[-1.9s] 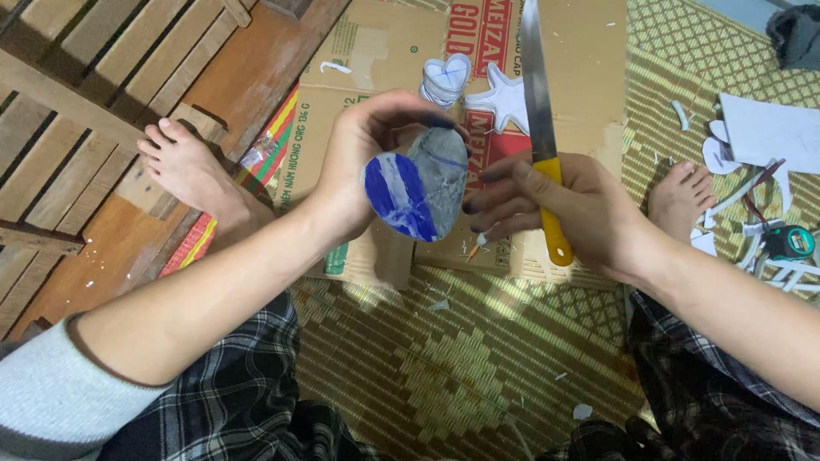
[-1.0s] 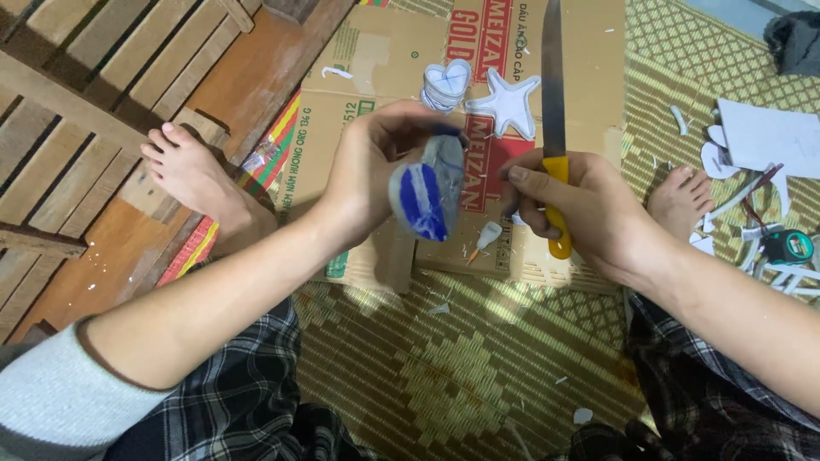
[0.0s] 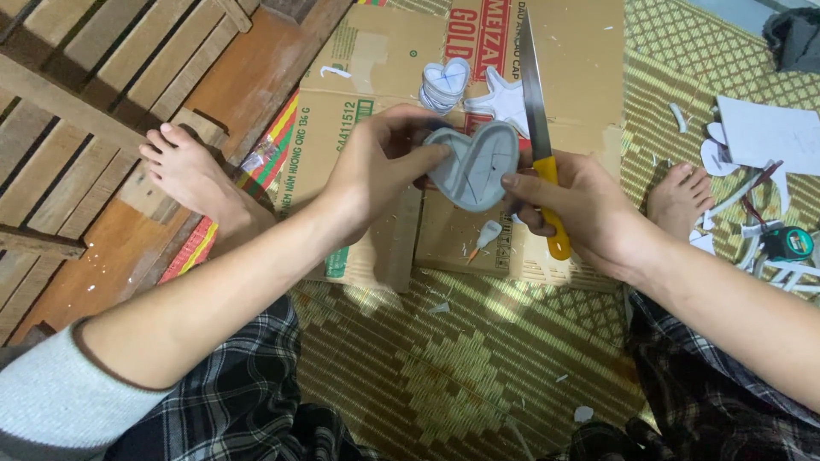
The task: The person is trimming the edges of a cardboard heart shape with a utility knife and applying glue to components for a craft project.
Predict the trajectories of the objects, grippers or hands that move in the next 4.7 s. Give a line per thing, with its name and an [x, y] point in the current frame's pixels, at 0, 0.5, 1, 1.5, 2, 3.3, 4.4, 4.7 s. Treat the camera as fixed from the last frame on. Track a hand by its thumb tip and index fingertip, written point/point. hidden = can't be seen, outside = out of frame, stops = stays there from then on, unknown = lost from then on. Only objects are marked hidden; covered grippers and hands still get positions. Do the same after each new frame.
gray and blue heart-shaped craft piece: [471, 166] [473, 171] [463, 161] [431, 130] [450, 156] [471, 179] [472, 160] [463, 160]
left hand: [443, 155]/[451, 126] [464, 180]/[467, 137] [459, 174]/[462, 128] [425, 137]/[406, 90] [445, 172]/[444, 118] [472, 195]/[461, 138] [467, 184]/[455, 120] [474, 188]/[455, 125]
right hand: [515, 184]/[503, 184] [501, 188]/[495, 187] [518, 180]/[506, 192] [536, 141]/[499, 148] [500, 184]/[486, 173] [483, 208]/[492, 138] [489, 203]/[507, 111] [481, 199]/[502, 108]

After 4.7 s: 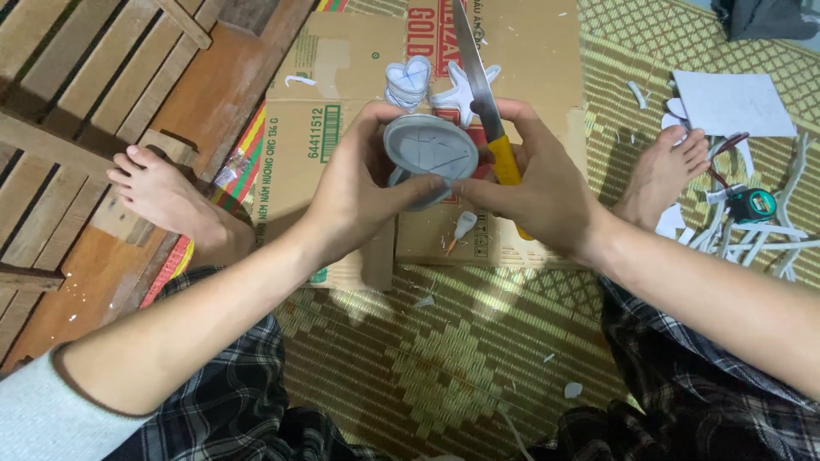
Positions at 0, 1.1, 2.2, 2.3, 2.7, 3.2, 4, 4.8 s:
gray and blue heart-shaped craft piece: [429, 156] [383, 102] [394, 108] [396, 110] [396, 115] [397, 126] [393, 136] [430, 195]
yellow-handled knife: [492, 123] [468, 200] [477, 198] [480, 197] [494, 176] [490, 165] [488, 133] [499, 161]
left hand: [442, 184]/[418, 122] [392, 136]/[377, 79] [405, 146]/[389, 89] [404, 148]/[392, 81] [406, 152]/[405, 75] [403, 155]/[406, 93] [389, 164]/[394, 114] [444, 202]/[436, 180]
right hand: [450, 194]/[464, 101] [482, 194]/[435, 218] [488, 190]/[443, 216] [486, 196]/[445, 202] [512, 178]/[477, 162] [508, 170]/[502, 146] [555, 138]/[499, 101] [496, 148]/[474, 157]

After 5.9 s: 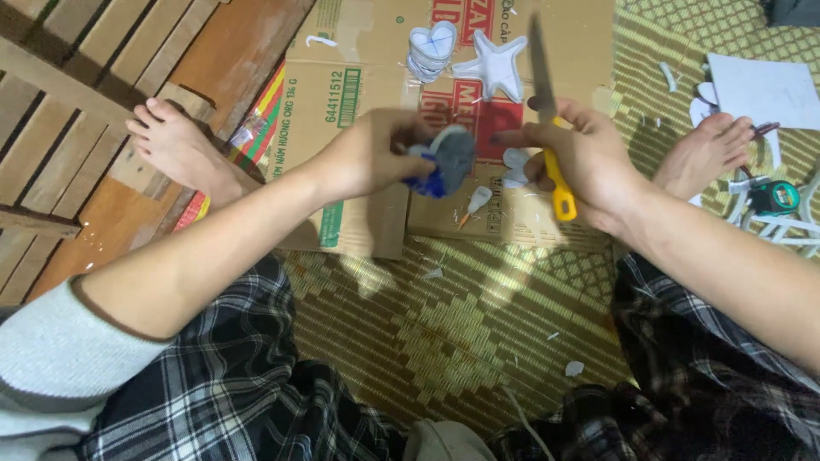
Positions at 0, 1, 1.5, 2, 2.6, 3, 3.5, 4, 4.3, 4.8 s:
gray and blue heart-shaped craft piece: [442, 163] [448, 217] [447, 206] [441, 190] [448, 197] [438, 176] [430, 159] [425, 146] [421, 147] [413, 137]
yellow-handled knife: [548, 122] [496, 160] [498, 144] [500, 136] [514, 115] [537, 110] [509, 143] [501, 152] [500, 138] [481, 137]
left hand: [424, 172]/[433, 148] [433, 224]/[447, 197] [445, 197]/[452, 166] [443, 179]/[448, 149] [450, 179]/[461, 154] [440, 186]/[446, 127] [444, 166]/[423, 120] [434, 144]/[413, 100] [433, 150]/[420, 111] [430, 138]/[416, 95]
right hand: [526, 135]/[519, 107] [483, 155]/[477, 173] [482, 178]/[477, 167] [480, 168]/[472, 157] [486, 170]/[480, 137] [580, 87]/[496, 127] [527, 128]/[490, 159] [507, 152]/[494, 152] [526, 123]/[494, 136] [497, 135]/[480, 116]

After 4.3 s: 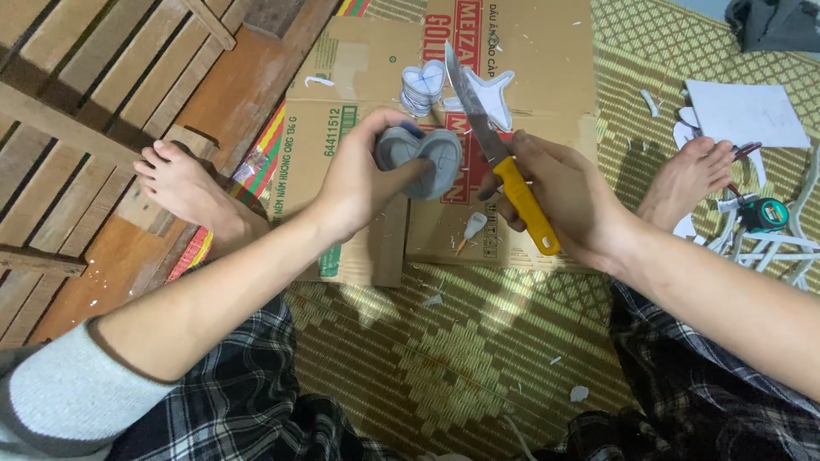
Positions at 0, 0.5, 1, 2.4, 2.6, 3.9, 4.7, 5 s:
yellow-handled knife: [496, 152] [478, 151] [465, 191] [461, 195] [462, 199] [466, 216] [460, 218] [460, 218]
left hand: [431, 165]/[418, 128] [429, 153]/[415, 113] [430, 175]/[442, 125] [449, 181]/[440, 140] [450, 184]/[435, 139] [449, 198]/[435, 149] stops
right hand: [520, 138]/[490, 151] [493, 149]/[476, 132] [487, 213]/[470, 144] [483, 218]/[474, 153] [483, 225]/[471, 158] [479, 235]/[459, 162] [478, 240]/[464, 178] [481, 240]/[463, 174]

